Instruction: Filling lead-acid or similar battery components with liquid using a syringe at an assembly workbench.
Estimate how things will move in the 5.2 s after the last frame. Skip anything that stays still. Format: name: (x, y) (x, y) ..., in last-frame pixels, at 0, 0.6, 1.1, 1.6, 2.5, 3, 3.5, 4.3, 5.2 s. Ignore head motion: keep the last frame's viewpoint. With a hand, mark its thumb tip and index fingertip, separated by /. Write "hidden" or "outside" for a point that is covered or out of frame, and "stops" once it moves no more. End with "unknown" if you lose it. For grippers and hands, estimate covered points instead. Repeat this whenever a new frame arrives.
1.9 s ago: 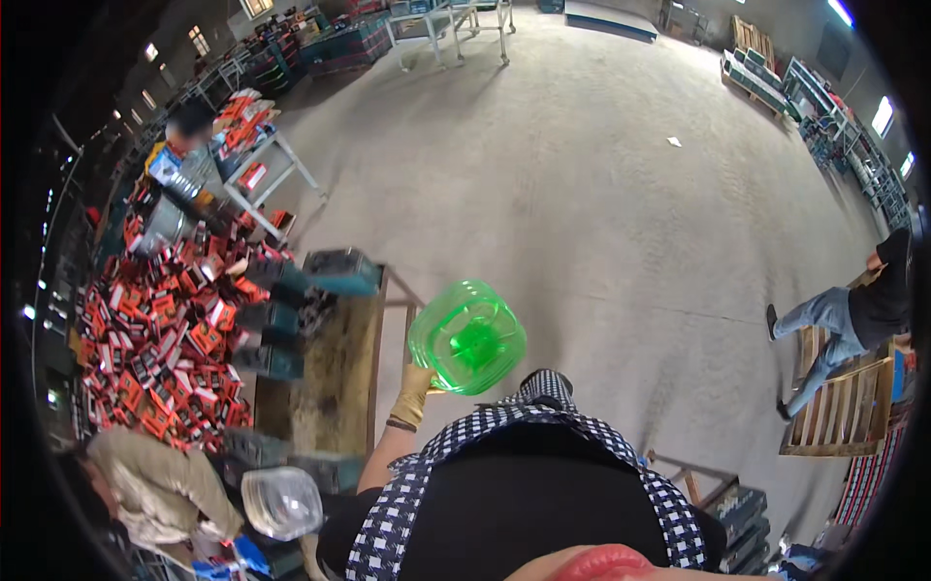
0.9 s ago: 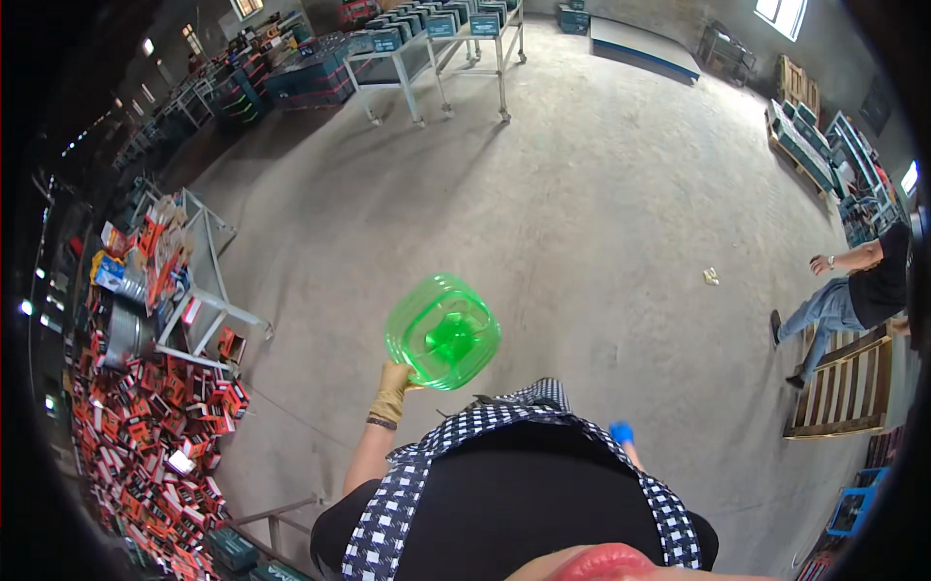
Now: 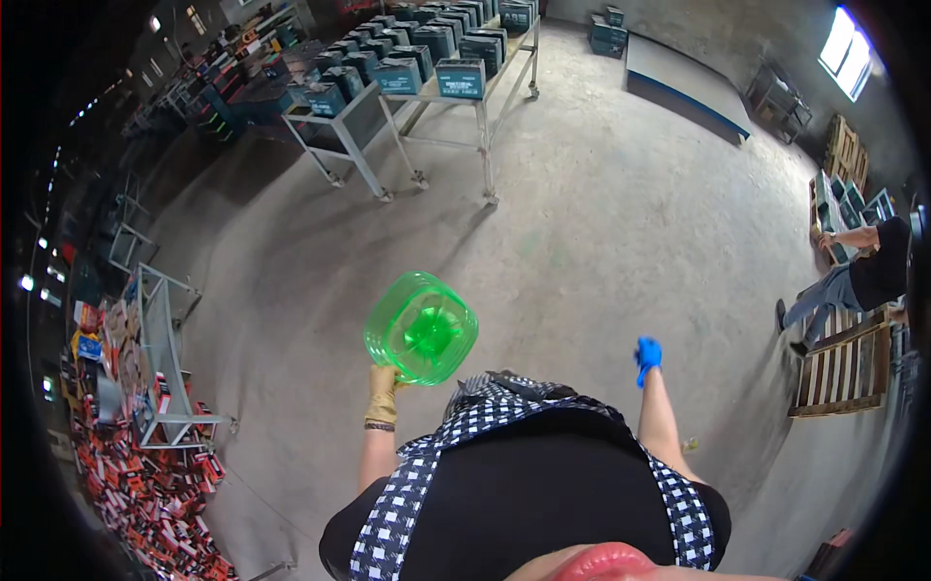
green plastic container: (420, 328) (451, 106) (453, 30) (464, 8) (484, 32) (488, 31) (493, 21) stops
left hand: (398, 369)/(400, 364) (430, 135)/(425, 138) (435, 43)/(433, 48) (453, 19)/(448, 22) (478, 43)/(473, 45) (485, 42)/(474, 44) (518, 50)/(520, 54) (507, 79)/(503, 84) (506, 81)/(506, 86)
right hand: (641, 335)/(641, 341) (667, 228)/(666, 232) (579, 88)/(582, 94) (582, 79)/(584, 84) (530, 48)/(533, 53) (534, 45)/(536, 49) (534, 47)/(529, 53) (526, 56)/(525, 57) (529, 54)/(530, 57)

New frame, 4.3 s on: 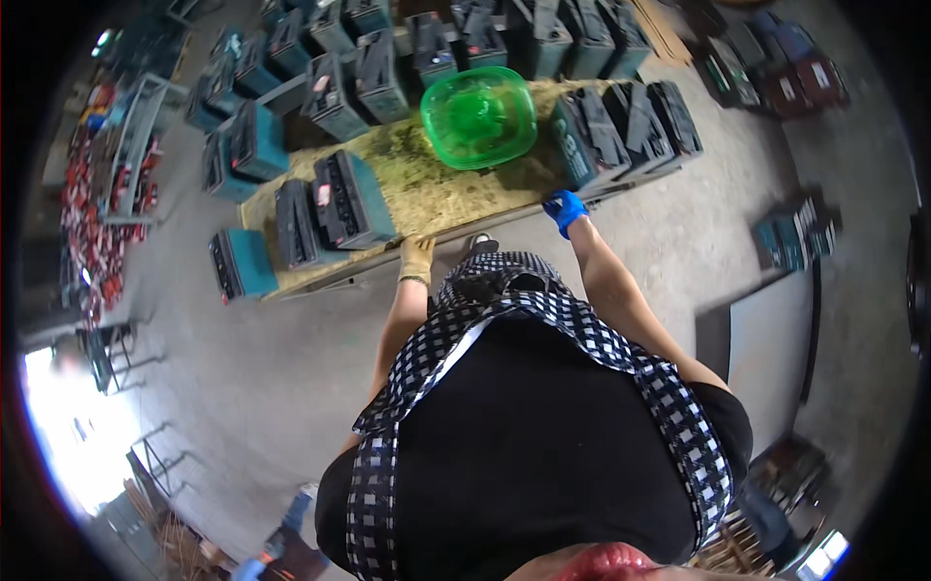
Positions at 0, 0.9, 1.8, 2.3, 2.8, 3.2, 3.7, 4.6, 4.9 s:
clear plastic syringe: hidden hidden (503, 157) (513, 169) (518, 174) (520, 174) (522, 154) (641, 91) (671, 105)
dark gray battery cover strip: (602, 128) (602, 128) (602, 128) (602, 128) (602, 128) (602, 128) (602, 128) (591, 156) (635, 152)
left hand: (418, 233)/(417, 228) (403, 241)/(408, 240) (513, 149)/(543, 157) (521, 175)/(522, 175) (515, 169)/(520, 170) (515, 169)/(519, 170) (511, 146)/(532, 151) (585, 169)/(573, 173) (626, 165)/(620, 171)
right hand: (550, 197)/(548, 195) (541, 209)/(543, 209) (519, 167)/(518, 154) (511, 164)/(518, 148) (519, 171)/(526, 154) (525, 171)/(531, 155) (532, 149)/(534, 136) (695, 79)/(625, 81) (725, 105)/(666, 92)

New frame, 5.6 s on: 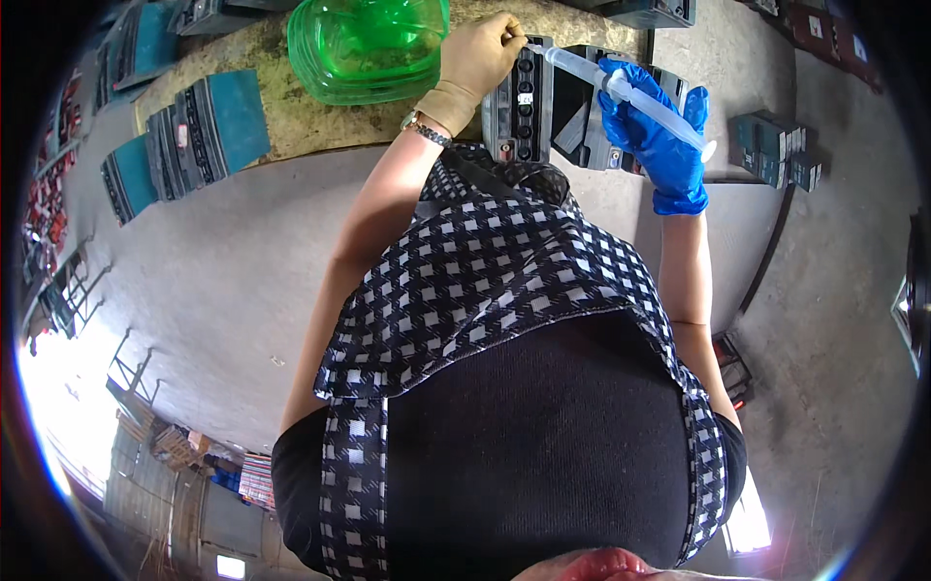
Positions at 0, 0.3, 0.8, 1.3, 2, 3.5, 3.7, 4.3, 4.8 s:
clear plastic syringe: (618, 89) (613, 54) (608, 31) (601, 30) (599, 68) (573, 99) (570, 99) (563, 99) (595, 88)
left hand: (526, 39)/(517, 35) (528, 54)/(521, 51) (529, 59)/(519, 64) (527, 59)/(521, 60) (526, 60)/(518, 54) (513, 59)/(516, 50) (510, 57)/(527, 36) (494, 78)/(523, 61) (504, 92)/(525, 81)
right hand: (707, 87)/(611, 63) (748, 73)/(605, 43) (720, 27)/(611, 22) (692, 14)/(611, 18) (687, 63)/(616, 54) (631, 99)/(601, 85) (625, 100)/(597, 87) (603, 100)/(588, 91) (656, 95)/(623, 81)

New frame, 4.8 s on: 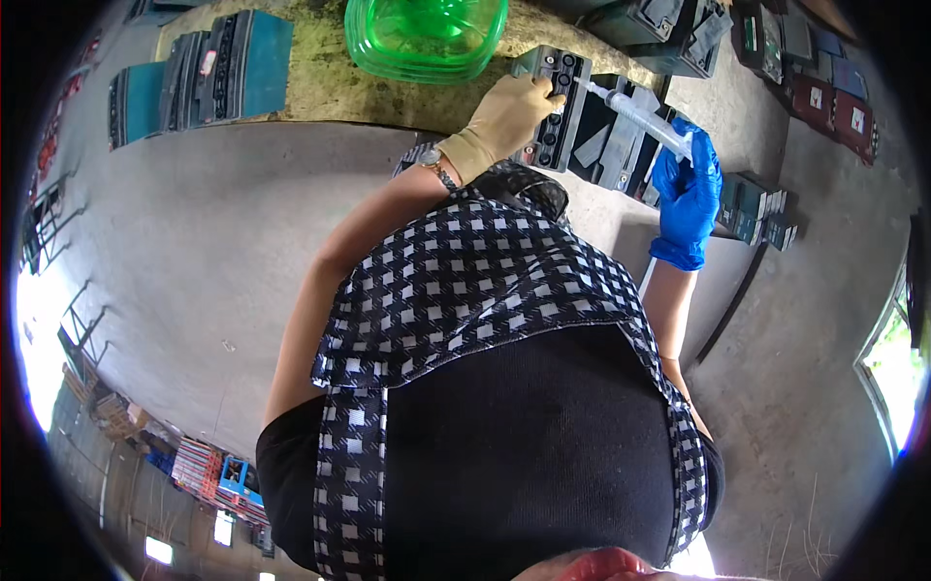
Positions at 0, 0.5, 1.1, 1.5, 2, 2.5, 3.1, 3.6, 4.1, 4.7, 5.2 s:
clear plastic syringe: (640, 116) (438, 43) (456, 51) (473, 60) (490, 46) (624, 58) (632, 154) (632, 116) (625, 109) (620, 139) (612, 136)
left hand: (543, 105)/(563, 100) (449, 34)/(472, 27) (447, 30)/(449, 37) (453, 35)/(470, 27) (456, 23)/(494, 27) (529, 86)/(529, 89) (555, 98)/(551, 90) (551, 122)/(544, 118) (547, 120)/(542, 116) (541, 111)/(539, 107) (541, 104)/(537, 102)
right hand: (694, 133)/(665, 116) (454, 59)/(457, 40) (462, 59)/(466, 39) (479, 64)/(482, 44) (546, 21)/(478, 21) (734, 80)/(611, 39) (717, 178)/(618, 139) (733, 138)/(639, 113) (708, 116)/(638, 99) (711, 156)/(633, 125) (692, 149)/(626, 126)

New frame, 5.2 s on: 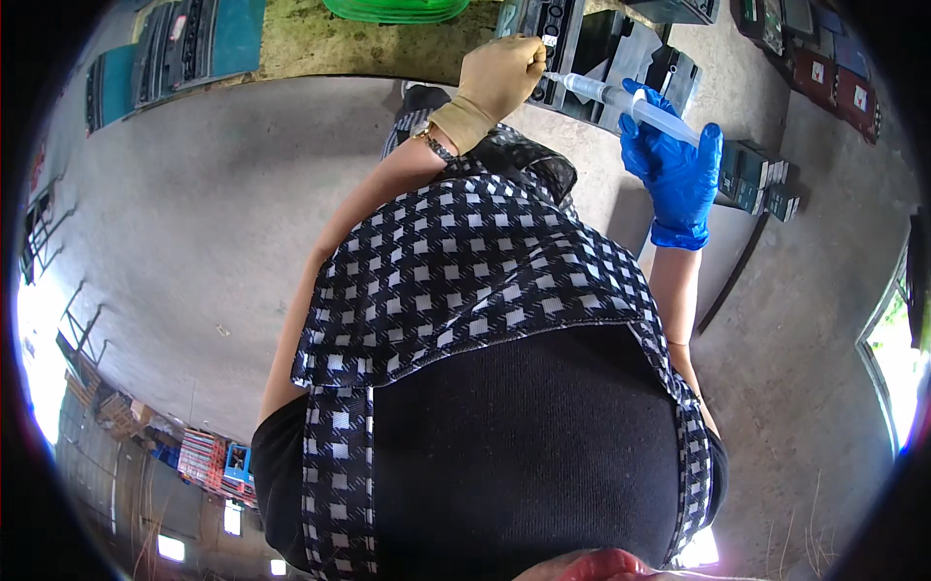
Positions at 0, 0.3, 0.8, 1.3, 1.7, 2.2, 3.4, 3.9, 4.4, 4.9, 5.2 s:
clear plastic syringe: (626, 100) (618, 90) (607, 81) (594, 114) (581, 110) (571, 101) (653, 106) (646, 84) (592, 2) outside outside
dark gray battery cover strip: (627, 64) (627, 64) (627, 64) (627, 64) (627, 64) (627, 64) outside (509, 1) (635, 56) stops
left hand: (541, 63)/(537, 60) (540, 82)/(536, 76) (533, 86)/(531, 79) (530, 84)/(525, 79) (526, 56)/(543, 49) (502, 72)/(527, 62) (547, 36)/(528, 3) (502, 28)/outside (525, 24)/(519, 12) outside outside
right hand: (718, 121)/(640, 89) (694, 98)/(636, 79) (679, 82)/(623, 71) (650, 119)/(614, 108) (630, 120)/(600, 107) (599, 115)/(583, 102) (693, 140)/(674, 116) (695, 117)/(671, 95) (643, 35)/(620, 17) (442, 6)/outside (468, 8)/outside

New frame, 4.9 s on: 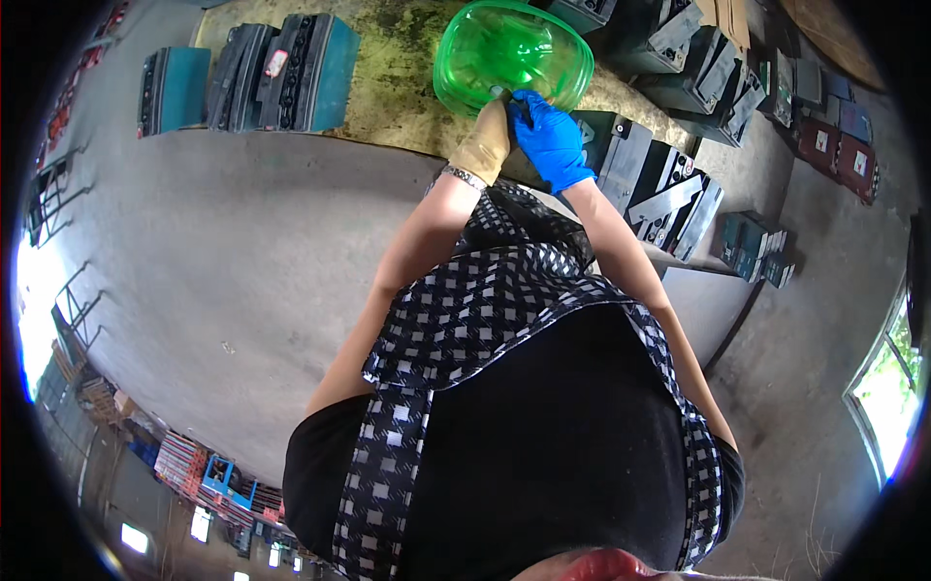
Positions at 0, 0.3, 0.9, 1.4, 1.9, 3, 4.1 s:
clear plastic syringe: (502, 97) (522, 101) (543, 122) (552, 132) (551, 111) (696, 196) (675, 146)
left hand: (513, 86)/(533, 86) (520, 92)/(539, 96) (532, 98)/(544, 105) (533, 95)/(540, 101) (502, 80)/(534, 87) (616, 128)/(612, 122) (604, 147)/(596, 145)
right hand: (512, 110)/(517, 96) (531, 116)/(541, 95) (558, 142)/(567, 126) (571, 152)/(584, 139) (613, 90)/(534, 89) (752, 216)/(690, 172) (751, 163)/(680, 139)

